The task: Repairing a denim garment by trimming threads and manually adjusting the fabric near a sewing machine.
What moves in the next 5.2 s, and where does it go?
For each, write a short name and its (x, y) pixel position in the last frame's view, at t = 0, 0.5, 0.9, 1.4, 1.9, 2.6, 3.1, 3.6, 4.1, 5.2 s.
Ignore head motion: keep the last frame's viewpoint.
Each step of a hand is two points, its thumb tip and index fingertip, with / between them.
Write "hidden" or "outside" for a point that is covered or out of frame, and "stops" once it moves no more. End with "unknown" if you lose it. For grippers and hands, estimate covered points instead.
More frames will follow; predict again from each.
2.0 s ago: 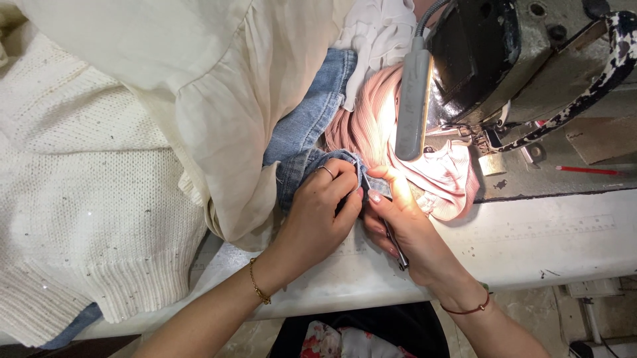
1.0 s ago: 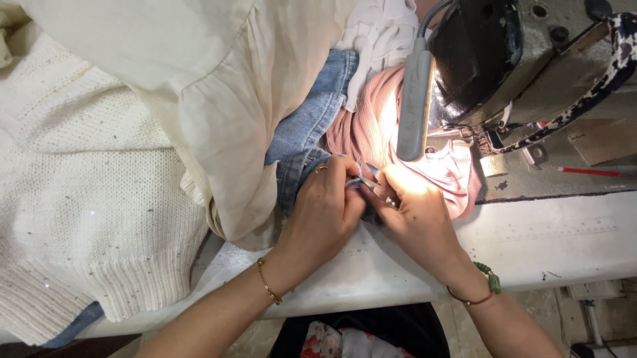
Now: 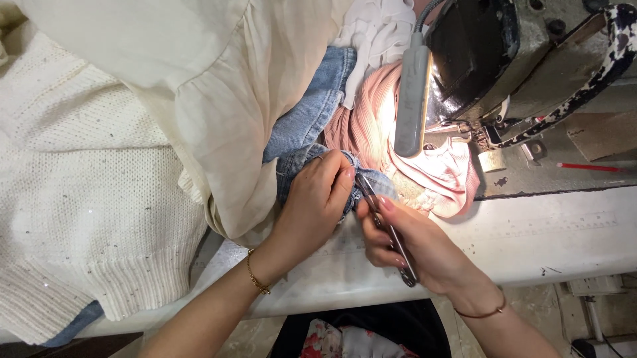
metal thread snips: (386, 228) (379, 217) (377, 217) (384, 226) (385, 219) (387, 218) (386, 217) (395, 200) (384, 184) (363, 186)
left hand: (350, 171)/(345, 175) (351, 170)/(344, 176) (348, 172)/(342, 177) (348, 170)/(341, 176) (348, 171)/(341, 177) (349, 172)/(342, 178) (351, 177)/(343, 180) (353, 182)/(343, 183) (360, 181)/(340, 174) (348, 174)/(338, 179)
right hand: (384, 199)/(362, 220) (376, 185)/(360, 206) (374, 184)/(363, 206) (383, 196)/(361, 219) (376, 189)/(363, 210) (379, 188)/(365, 208) (374, 188)/(371, 214) (378, 205)/(383, 176) (368, 185)/(381, 183) (367, 200)/(364, 163)

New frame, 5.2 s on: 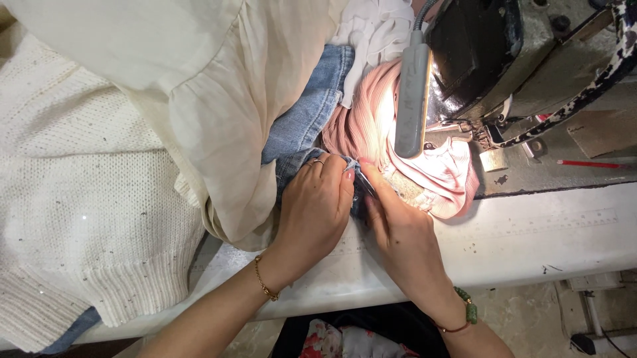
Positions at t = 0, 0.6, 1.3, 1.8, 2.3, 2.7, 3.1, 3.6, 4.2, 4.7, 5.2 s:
metal thread snips: (366, 186) (372, 180) (377, 174) (364, 190) (366, 179) (363, 185) (359, 185) (365, 174) (373, 163) (365, 190) (347, 187)
left hand: (351, 173)/(341, 178) (351, 180)/(341, 185) (349, 179)/(340, 185) (347, 174)/(338, 184) (346, 178)/(339, 185) (337, 177)/(332, 182) (335, 176)/(332, 181) (337, 179)/(332, 183) (344, 184)/(333, 179) (336, 172)/(323, 180) (325, 164)/(316, 182)
right hand: (370, 200)/(368, 162) (369, 186)/(370, 166) (367, 178)/(371, 165) (367, 206)/(363, 165) (367, 189)/(365, 160) (363, 201)/(360, 162) (360, 200)/(357, 160) (363, 185)/(359, 164) (364, 177)/(366, 172) (365, 202)/(359, 166) (348, 208)/(342, 161)

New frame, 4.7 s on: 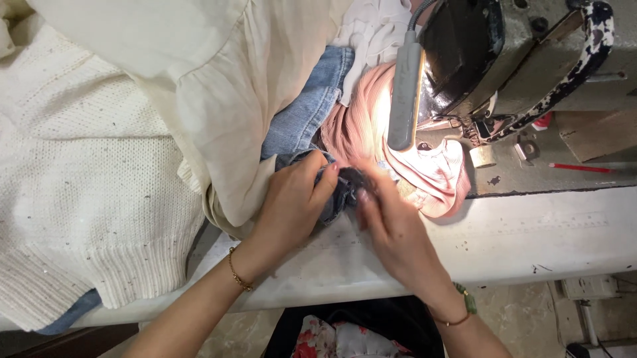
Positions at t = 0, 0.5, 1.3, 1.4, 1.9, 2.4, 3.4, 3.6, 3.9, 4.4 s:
metal thread snips: (363, 185) (347, 183) (344, 173) (342, 173) (346, 174) (350, 183) (338, 172) (342, 170) (350, 173) (373, 170)
left hand: (337, 168)/(324, 176) (326, 160)/(317, 178) (324, 159)/(318, 177) (323, 157)/(319, 176) (333, 180)/(322, 183) (316, 171)/(310, 177) (316, 173)/(311, 185) (315, 171)/(308, 180) (331, 176)/(314, 170) (332, 181)/(338, 177)
right hand: (364, 197)/(358, 163) (348, 202)/(343, 158) (345, 185)/(340, 164) (343, 187)/(338, 162) (344, 186)/(345, 176) (354, 201)/(347, 163) (337, 183)/(337, 167) (340, 183)/(339, 168) (339, 181)/(344, 165) (361, 181)/(365, 188)

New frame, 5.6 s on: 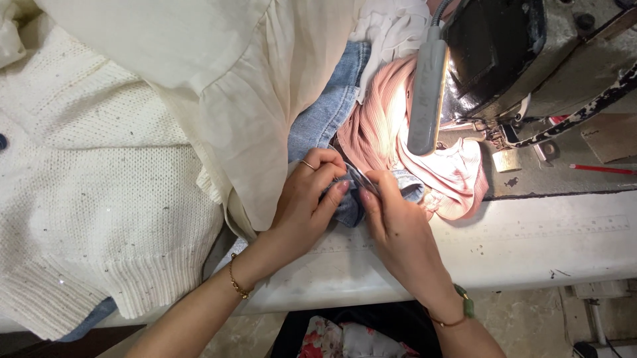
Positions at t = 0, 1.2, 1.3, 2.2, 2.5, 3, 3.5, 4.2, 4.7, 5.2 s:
blue denim garment: (317, 138) (316, 140) (314, 140) (317, 140) (318, 140) (316, 142) (315, 142) (315, 146) (321, 155) (328, 150)
metal thread snips: (365, 181) (363, 179) (370, 184) (365, 196) (361, 191) (367, 185) (361, 185) (358, 185) (352, 214) (365, 191)
left hand: (343, 182)/(341, 178) (338, 193)/(339, 180) (348, 193)/(338, 176) (341, 179)/(339, 179) (342, 180)/(340, 179) (342, 182)/(336, 179) (345, 189)/(337, 178) (343, 196)/(341, 171) (340, 201)/(331, 194) (347, 195)/(331, 183)
right hand: (364, 193)/(366, 178) (364, 191)/(363, 180) (369, 193)/(364, 185) (363, 212)/(362, 179) (361, 202)/(358, 178) (364, 193)/(359, 184) (365, 197)/(366, 179) (361, 194)/(361, 176) (358, 231)/(351, 195) (366, 205)/(370, 166)

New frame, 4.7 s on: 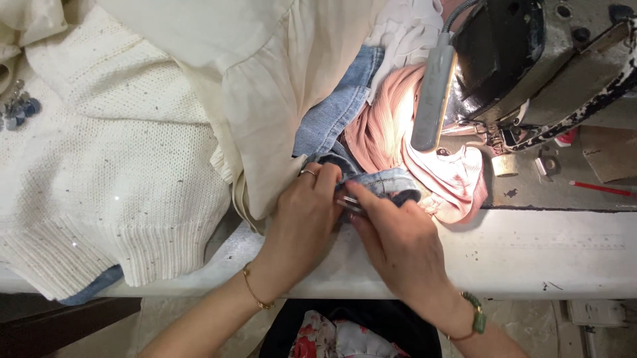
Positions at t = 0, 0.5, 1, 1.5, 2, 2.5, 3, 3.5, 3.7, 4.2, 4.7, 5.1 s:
blue denim garment: (325, 146) (332, 141) (328, 146) (324, 145) (321, 154) (343, 176) (336, 134) (330, 137) (331, 138) (332, 129) stops
metal thread snips: (351, 204) (365, 184) (362, 181) (364, 182) (374, 177) (389, 168) (390, 165) (390, 166) (400, 170) (368, 165) (366, 164) (371, 156)
left hand: (341, 192)/(332, 185) (348, 186)/(333, 174) (359, 233)/(326, 221) (310, 187)/(281, 165) (272, 174)/(279, 164) (323, 152)/(328, 137) (364, 170)/(347, 166) (370, 175)/(350, 160) (359, 161)/(350, 168) (352, 155)/(351, 155) (351, 153)/(347, 156) (358, 165)/(356, 167)
right hand: (356, 221)/(352, 185) (366, 198)/(371, 159) (360, 188)/(356, 165) (356, 193)/(353, 163) (371, 186)/(359, 157) (384, 179)/(386, 168) (367, 172)/(368, 160) (379, 169)/(375, 149) (382, 174)/(388, 140) (372, 182)/(368, 147) (373, 183)/(367, 144) (372, 169)/(375, 163)

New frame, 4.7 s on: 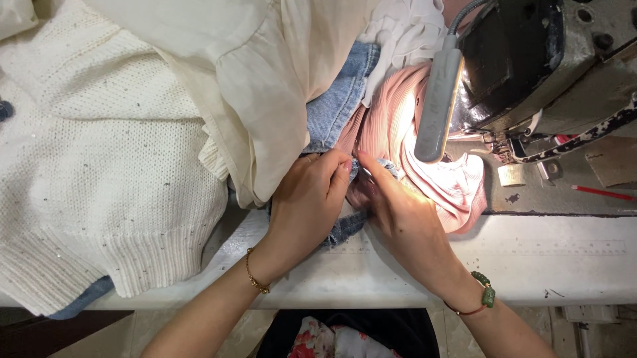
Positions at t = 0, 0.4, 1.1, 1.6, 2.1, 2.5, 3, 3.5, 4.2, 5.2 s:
left hand: (348, 164)/(345, 166) (356, 177)/(354, 178) (348, 175)/(344, 172) (346, 176)/(344, 174) (349, 178)/(348, 174) (352, 172)/(339, 175) (349, 170)/(344, 177) (353, 173)/(346, 172) (353, 173)/(349, 167) (346, 170)/(344, 168)
right hand: (371, 194)/(365, 154) (370, 179)/(373, 172) (372, 197)/(365, 160) (376, 200)/(368, 162) (368, 181)/(365, 166) (367, 186)/(360, 163) (366, 183)/(363, 167) (368, 179)/(367, 162) (367, 178)/(363, 162) (377, 187)/(359, 164)

